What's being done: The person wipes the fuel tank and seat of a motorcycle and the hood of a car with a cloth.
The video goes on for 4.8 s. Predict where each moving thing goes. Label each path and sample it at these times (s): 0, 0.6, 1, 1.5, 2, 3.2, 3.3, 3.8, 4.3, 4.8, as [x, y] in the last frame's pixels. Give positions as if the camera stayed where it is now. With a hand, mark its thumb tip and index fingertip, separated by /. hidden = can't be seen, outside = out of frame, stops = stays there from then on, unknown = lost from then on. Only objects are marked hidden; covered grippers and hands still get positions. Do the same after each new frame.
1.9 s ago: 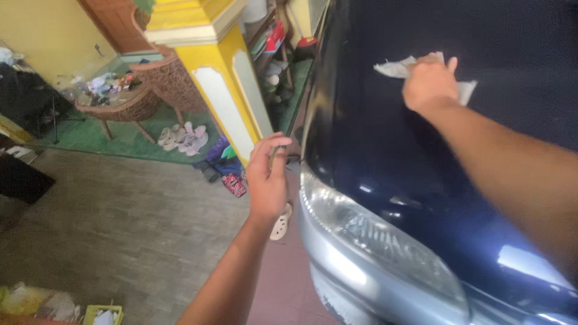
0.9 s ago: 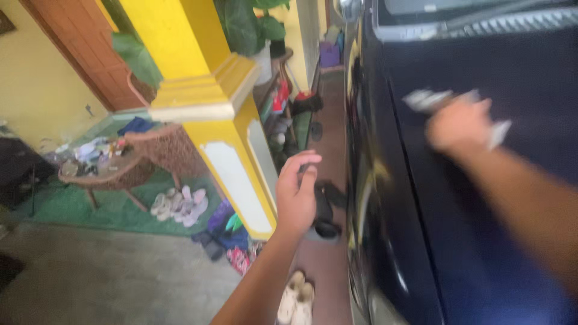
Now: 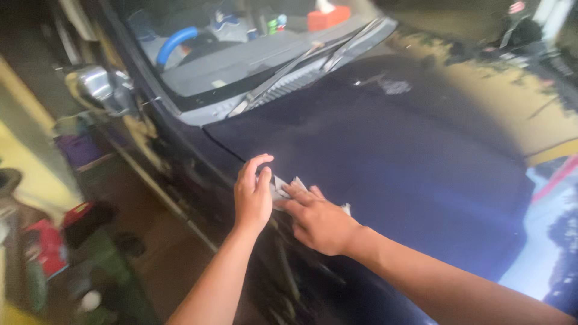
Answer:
light gray cleaning cloth: [303, 197] [400, 100] [289, 83] [290, 105] [284, 91] [205, 126] [210, 115] [266, 67] [247, 144] [385, 139]
left hand: [268, 169]/[271, 159] [267, 145]/[254, 130] [239, 145]/[234, 131] [221, 150]/[215, 138] [218, 150]/[211, 136] [204, 144]/[193, 135] [219, 144]/[206, 134] [214, 141]/[204, 131] [218, 139]/[210, 131] [264, 181]/[247, 161]
right hand: [295, 228]/[277, 197] [408, 104]/[409, 103] [291, 96]/[298, 99] [301, 117]/[298, 110] [279, 105]/[281, 102] [224, 139]/[202, 133] [231, 125]/[211, 118] [271, 80]/[267, 75] [270, 155]/[254, 145] [385, 169]/[383, 154]

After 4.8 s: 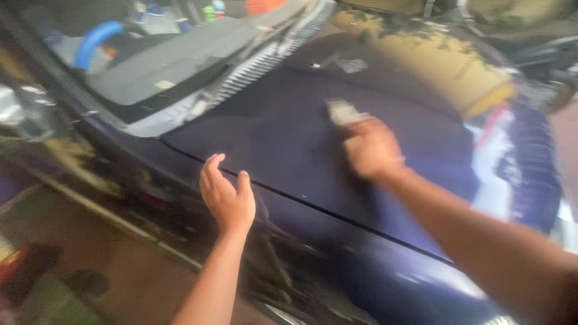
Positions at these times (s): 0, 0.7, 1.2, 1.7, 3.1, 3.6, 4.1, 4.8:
light gray cleaning cloth: [348, 116] [323, 184] [508, 133] [446, 173] [472, 136] [491, 155] [488, 162] [449, 122]
left hand: [244, 172]/[223, 154] [302, 159]/[291, 149] [402, 167]/[390, 147] [423, 161]/[398, 145] [470, 141]/[455, 136] [497, 109]/[479, 113] [487, 127]/[462, 122] [444, 71]/[416, 56]
right hand: [352, 143]/[348, 130] [342, 204]/[324, 182] [515, 158]/[514, 140] [484, 203]/[479, 177] [498, 133]/[482, 123] [513, 108]/[463, 127] [488, 162]/[473, 152] [494, 72]/[478, 61]

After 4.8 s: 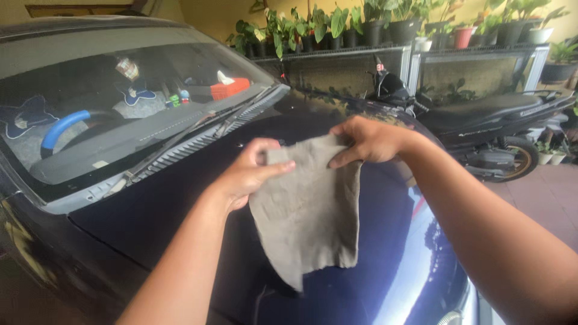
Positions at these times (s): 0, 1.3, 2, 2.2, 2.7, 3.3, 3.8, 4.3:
light gray cleaning cloth: [309, 208] [302, 205] [300, 202] [304, 190] [308, 158] [281, 157] [258, 183] [277, 158]
left hand: [291, 165]/[281, 149] [278, 193]/[279, 172] [260, 210]/[260, 193] [250, 201]/[250, 186] [229, 194]/[226, 177] [222, 195]/[218, 181] stops
right hand: [333, 166]/[328, 155] [328, 184]/[332, 160] [279, 220]/[281, 194] [288, 202]/[290, 181] [294, 162]/[295, 156] [269, 164]/[268, 157] [245, 197]/[243, 183] [253, 157]/[262, 149]

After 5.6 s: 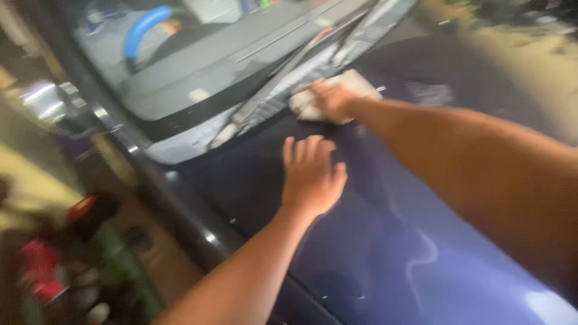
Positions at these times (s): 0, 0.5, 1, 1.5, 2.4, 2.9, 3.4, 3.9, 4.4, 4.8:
light gray cleaning cloth: [334, 97] [398, 85] [469, 88] [313, 214] [335, 114] [436, 123] [534, 140] [356, 260] outside outside
left hand: [341, 166]/[332, 147] [333, 165]/[325, 146] [352, 147]/[345, 128] [268, 160]/[267, 153] [221, 199]/[222, 192] [306, 208]/[309, 198] [340, 191]/[345, 183] [413, 174]/[419, 172] [398, 177]/[406, 173] [381, 173]/[388, 171]
right hand: [313, 104]/[313, 86] [384, 73]/[396, 69] [463, 110]/[448, 88] [326, 221]/[307, 199] [346, 134]/[347, 121] [429, 147]/[455, 123] [529, 165]/[541, 155] [380, 278]/[371, 243] outside outside

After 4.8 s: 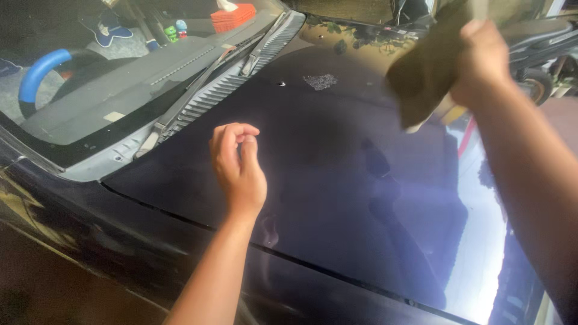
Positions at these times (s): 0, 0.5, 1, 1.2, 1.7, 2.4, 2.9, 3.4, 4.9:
light gray cleaning cloth: [433, 65] [373, 139] [265, 173] [266, 185] [451, 138] [381, 159] [457, 136] [470, 123] [390, 61]
left hand: [253, 137]/[258, 135] [221, 146]/[227, 143] [228, 138]/[228, 134] [240, 133]/[238, 129] [296, 159]/[292, 150] [404, 148]/[404, 139] [479, 170]/[473, 150] [455, 147]/[446, 129] [421, 65]/[411, 57]
right hand: [454, 44]/[451, 36] [370, 127]/[376, 116] [253, 199]/[257, 170] [262, 195]/[256, 167] [427, 131]/[435, 112] [386, 203]/[374, 187] [466, 158]/[449, 138] [469, 137]/[459, 118] [396, 74]/[380, 61]

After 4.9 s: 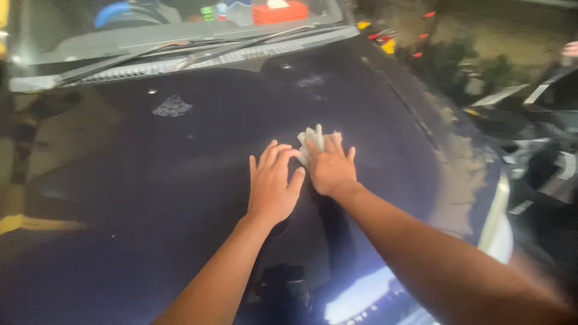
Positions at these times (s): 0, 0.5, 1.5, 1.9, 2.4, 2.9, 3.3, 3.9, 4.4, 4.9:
light gray cleaning cloth: [316, 146] [321, 125] [301, 93] [277, 77] [234, 72] [297, 57] [215, 81] [307, 129] [305, 163] [400, 114]
left hand: [301, 172]/[297, 155] [316, 152]/[302, 134] [332, 180]/[297, 140] [334, 181]/[298, 141] [338, 179]/[303, 137] [339, 177]/[302, 135] [334, 182]/[299, 139] [325, 174]/[301, 152] [294, 191]/[275, 171] [302, 194]/[278, 166]
right hand: [306, 165]/[307, 140] [318, 142]/[311, 117] [313, 110]/[297, 96] [277, 93]/[266, 80] [241, 85]/[231, 83] [260, 121]/[247, 122] [230, 100]/[215, 102] [317, 145]/[299, 137] [311, 194]/[300, 183] [379, 123]/[377, 106]

